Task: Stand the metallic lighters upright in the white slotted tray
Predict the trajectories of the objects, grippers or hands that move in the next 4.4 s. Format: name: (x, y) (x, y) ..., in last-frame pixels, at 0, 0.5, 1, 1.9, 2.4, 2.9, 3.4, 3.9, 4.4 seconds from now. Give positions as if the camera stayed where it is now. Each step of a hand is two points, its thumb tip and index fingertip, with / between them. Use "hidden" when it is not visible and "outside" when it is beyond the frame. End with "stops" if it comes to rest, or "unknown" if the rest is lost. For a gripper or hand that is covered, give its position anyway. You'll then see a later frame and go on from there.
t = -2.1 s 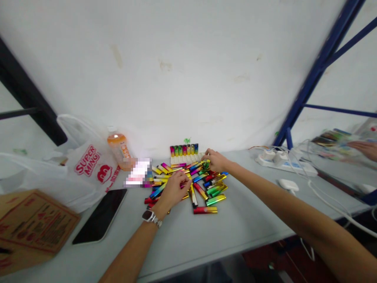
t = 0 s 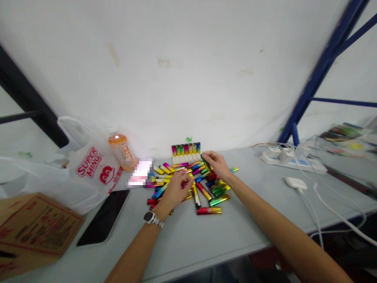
green and gold lighter: (207, 162) (203, 147) stops
blue and gold lighter: hidden hidden hidden (197, 165) (193, 162) (207, 160) (211, 167) (213, 166) (214, 153)
right hand: (203, 156)/(203, 158) (205, 146)/(202, 145) (204, 145)/(201, 144) (200, 168)/(195, 163) (195, 164)/(194, 161) (203, 163)/(206, 159) (209, 157)/(209, 170) (212, 155)/(207, 165) (211, 152)/(211, 150)

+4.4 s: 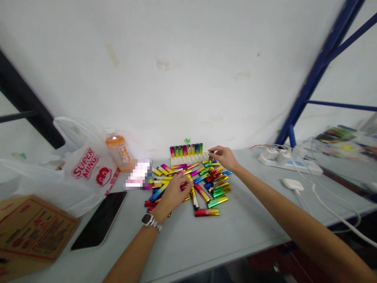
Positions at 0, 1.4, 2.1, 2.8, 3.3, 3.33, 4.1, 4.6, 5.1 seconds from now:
blue and gold lighter: (212, 155) (204, 148) stops
green and gold lighter: hidden hidden (203, 157) (206, 167) (206, 168) (207, 168) (215, 154) (209, 148) (208, 148)
right hand: (209, 154)/(209, 151) (208, 158)/(205, 151) (203, 162)/(203, 159) (202, 159)/(208, 170) (204, 161)/(208, 172) (204, 161)/(208, 172) (214, 152)/(213, 149) (210, 146)/(209, 146) (211, 147)/(207, 143)

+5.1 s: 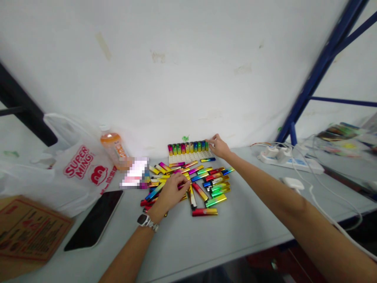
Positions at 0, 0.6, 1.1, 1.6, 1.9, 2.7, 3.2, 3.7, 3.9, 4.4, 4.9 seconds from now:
blue and gold lighter: (208, 160) (205, 160) (193, 156) (200, 163) (204, 168) (201, 165) (179, 152) (171, 153) (172, 152) stops
left hand: (191, 181)/(189, 187) (190, 181)/(187, 188) (189, 182)/(186, 188) (189, 182)/(187, 188) (189, 182)/(186, 189) (189, 182)/(187, 189) (180, 181)/(179, 183) (175, 181)/(175, 181) (176, 182)/(176, 182) stops
right hand: (209, 145)/(206, 140) (207, 167)/(205, 162) (195, 162)/(203, 159) (197, 165)/(197, 166) (202, 156)/(204, 172) (202, 155)/(199, 161) (179, 151)/(179, 147) (171, 149)/(171, 149) (171, 149)/(171, 149) (174, 152)/(171, 147) (192, 169)/(191, 166)

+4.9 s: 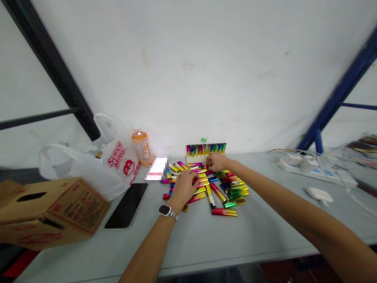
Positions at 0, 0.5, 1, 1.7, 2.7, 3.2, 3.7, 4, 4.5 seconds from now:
red and gold lighter: (209, 165) (218, 158) (222, 165) (218, 164) (196, 151) stops
magenta and gold lighter: hidden hidden hidden hidden hidden (207, 166) (212, 165) (217, 156) (225, 163)
right hand: (210, 169)/(209, 166) (216, 154)/(217, 155) (223, 157)/(224, 169) (217, 156)/(217, 160) (196, 148)/(194, 148) (209, 167)/(204, 163) (210, 169)/(212, 167) (216, 152)/(217, 155) (219, 158)/(222, 168)

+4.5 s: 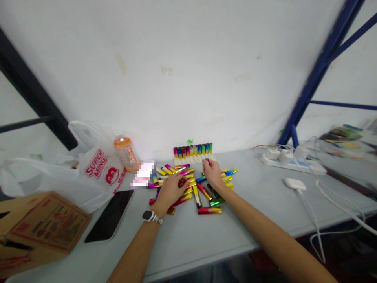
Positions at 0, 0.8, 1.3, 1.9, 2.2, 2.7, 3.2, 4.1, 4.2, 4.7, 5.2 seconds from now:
magenta and gold lighter: (208, 164) (206, 165) (199, 160) (187, 153) stops
right hand: (202, 159)/(205, 169) (205, 157)/(205, 167) (194, 155)/(196, 155) (185, 150)/(186, 150) (186, 150)/(186, 151) (203, 167)/(198, 163) (203, 170)/(202, 167) (202, 155)/(199, 167) (203, 156)/(203, 168) (206, 155)/(203, 168) (196, 158)/(199, 160)

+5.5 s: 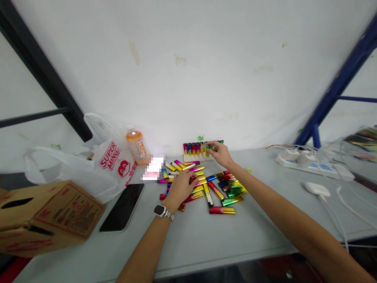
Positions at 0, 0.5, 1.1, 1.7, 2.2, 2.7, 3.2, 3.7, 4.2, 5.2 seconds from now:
blue and gold lighter: (213, 178) (213, 178) (213, 178) (217, 155) (226, 161) (225, 162) (214, 153) (207, 148) stops
right hand: (207, 150)/(206, 145) (202, 147)/(201, 146) (213, 173)/(208, 167) (212, 156)/(214, 156) (226, 151)/(224, 163) (225, 153)/(222, 163) (212, 152)/(213, 150) (207, 146)/(205, 144) (210, 152)/(209, 141) (222, 168)/(218, 164)

